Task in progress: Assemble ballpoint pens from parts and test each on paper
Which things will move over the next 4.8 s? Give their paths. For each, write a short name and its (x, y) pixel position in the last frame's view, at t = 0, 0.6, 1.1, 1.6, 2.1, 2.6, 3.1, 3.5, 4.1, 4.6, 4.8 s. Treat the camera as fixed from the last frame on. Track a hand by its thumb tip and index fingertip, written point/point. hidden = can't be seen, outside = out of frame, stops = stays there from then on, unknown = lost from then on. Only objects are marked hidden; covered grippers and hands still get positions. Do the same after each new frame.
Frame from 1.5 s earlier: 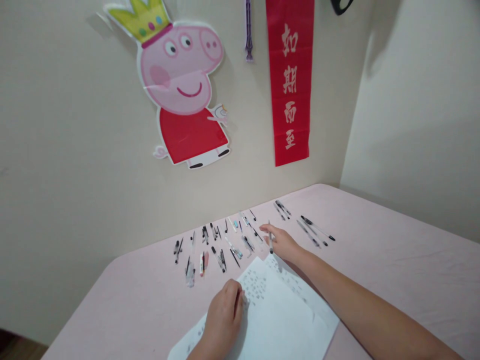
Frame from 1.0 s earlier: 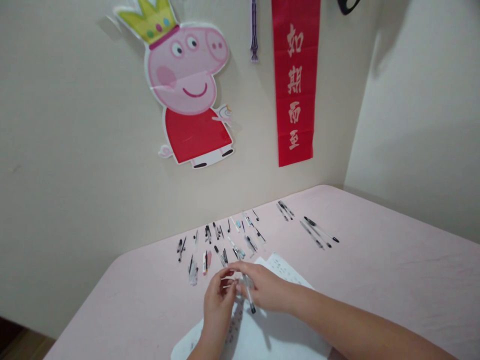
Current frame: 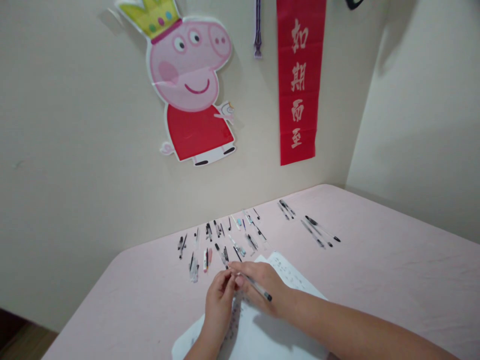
clear pen with black end: (253, 284) (258, 257) (256, 258) (255, 260) (255, 262) (246, 254) (265, 221) (280, 222) (277, 217) stops
left hand: (237, 277)/(238, 273) (236, 274)/(236, 273) (237, 275)/(239, 275) (237, 275)/(237, 282) (237, 275)/(237, 283) (234, 271)/(233, 277) (238, 274)/(241, 272) (241, 276)/(243, 275) stops
right hand: (240, 280)/(228, 266) (249, 252)/(251, 261) (244, 255)/(251, 265) (243, 260)/(250, 266) (243, 265)/(249, 269) (254, 242)/(252, 244) (275, 220)/(273, 218) (282, 224)/(278, 222) (282, 225)/(277, 223) (283, 224)/(279, 221) (276, 228)/(274, 228)

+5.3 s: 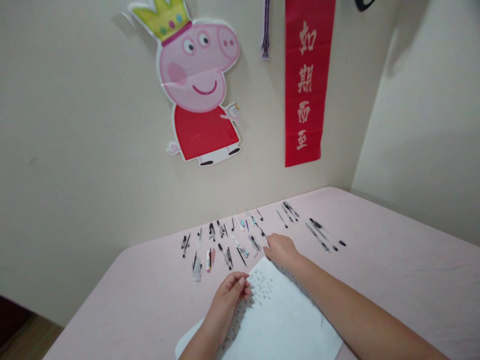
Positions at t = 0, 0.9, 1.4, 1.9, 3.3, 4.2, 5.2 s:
clear pen barrel: (268, 242) (238, 270) (227, 273) (226, 272) (216, 269) (224, 273) (227, 274)
black ink refill: (263, 232) (263, 232) (263, 232) (265, 235) (248, 267) (241, 272) hidden
left hand: (246, 278)/(248, 278) (239, 274)/(238, 267) (237, 271)/(238, 275) (238, 271)/(237, 275) (219, 270)/(221, 268) (235, 271)/(235, 269) (235, 274)/(237, 271)
right hand: (265, 247)/(269, 246) (250, 271)/(251, 274) (263, 252)/(265, 254) (275, 246)/(276, 245) (271, 271)/(271, 269) (261, 273)/(259, 270) (265, 245)/(261, 240)

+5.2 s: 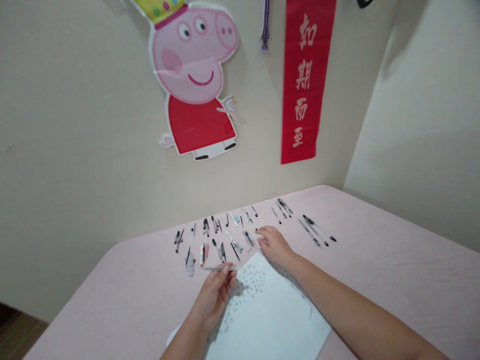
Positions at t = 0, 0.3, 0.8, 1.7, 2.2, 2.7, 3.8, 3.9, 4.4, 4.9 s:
black pen end plug: hidden hidden hidden (242, 253) (237, 261) stops
right hand: (258, 240)/(254, 236) (256, 241)/(253, 233) (255, 243)/(254, 233) (243, 256)/(239, 254) (239, 262)/(236, 262) (239, 263)/(236, 262) (237, 258)/(242, 270) (238, 256)/(243, 271) (241, 263)/(242, 267) (240, 259)/(245, 272)

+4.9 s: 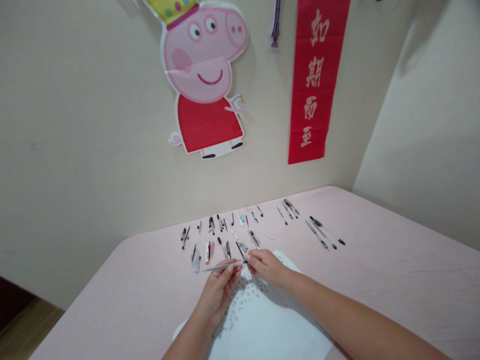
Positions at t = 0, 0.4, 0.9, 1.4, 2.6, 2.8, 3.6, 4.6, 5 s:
clear pen barrel: (223, 266) (224, 266) (223, 266) (223, 266) (223, 266) (223, 266) (230, 269) (280, 258) (276, 277)
left hand: (234, 265)/(234, 260) (235, 265)/(234, 261) (235, 265)/(234, 261) (235, 265)/(234, 261) (235, 266)/(235, 261) (235, 266)/(235, 261) (238, 267)/(240, 268) (268, 347)/(278, 341) (267, 354)/(280, 337)
right hand: (246, 258)/(251, 271) (246, 259)/(251, 268) (245, 262)/(248, 266) (245, 263)/(247, 264) (245, 260)/(251, 270) (245, 263)/(247, 267) (246, 262)/(238, 260) (264, 256)/(261, 263) (258, 294)/(260, 294)

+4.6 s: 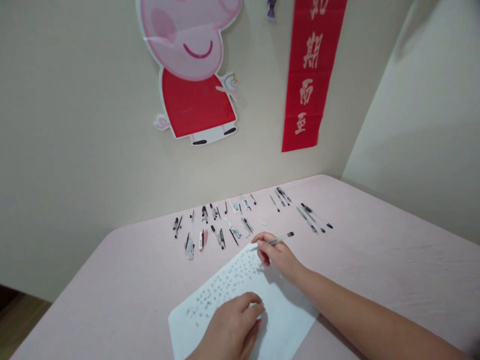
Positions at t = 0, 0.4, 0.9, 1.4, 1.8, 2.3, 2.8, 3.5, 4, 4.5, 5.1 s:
clear pen barrel: (272, 242) (268, 260) (264, 264) (265, 265) (266, 263) (265, 265) (266, 266) (266, 264) (275, 248) (280, 244) (271, 237)
left hand: (260, 321)/(269, 316) (259, 328)/(271, 312) (261, 328)/(273, 311) (260, 328)/(271, 313) (260, 328)/(272, 311) (260, 326)/(271, 311) (258, 327)/(268, 312) (258, 327)/(268, 310) (258, 327)/(268, 309) (257, 328)/(269, 308) (251, 305)/(262, 296)
right hand: (257, 241)/(254, 247) (251, 276)/(253, 276) (255, 280)/(252, 281) (257, 279)/(254, 279) (259, 278)/(256, 279) (260, 279)/(256, 281) (261, 279)/(257, 281) (260, 275)/(258, 277) (260, 256)/(259, 256) (270, 234)/(264, 230) (267, 234)/(260, 224)

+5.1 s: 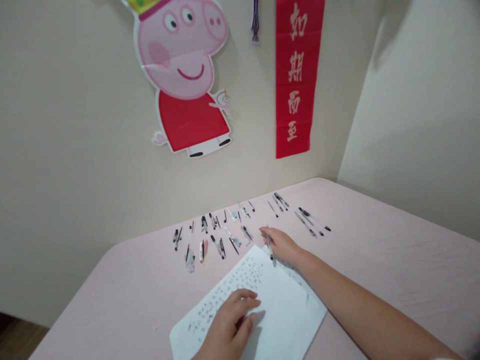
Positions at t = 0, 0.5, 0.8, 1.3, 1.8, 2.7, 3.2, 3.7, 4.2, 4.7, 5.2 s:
clear pen barrel: (270, 244) (253, 276) (245, 308) (253, 286) (251, 264) (249, 267) (250, 267) (242, 263) (241, 270) (279, 225) (290, 221)
left hand: (253, 314)/(263, 305) (234, 282)/(233, 270) (229, 282)/(227, 267) (231, 284)/(230, 279) (235, 287)/(232, 284) (238, 291)/(237, 291) (238, 288)/(238, 292) (231, 282)/(232, 288) (230, 281)/(231, 284) (233, 283)/(234, 283) (235, 285)/(236, 285)
right hand: (266, 240)/(259, 231) (245, 266)/(231, 251) (233, 304)/(217, 286) (235, 287)/(221, 275) (241, 258)/(230, 269) (239, 262)/(227, 277) (239, 262)/(227, 278) (245, 257)/(239, 244) (247, 271)/(247, 273) (280, 227)/(277, 226) (295, 224)/(294, 225)

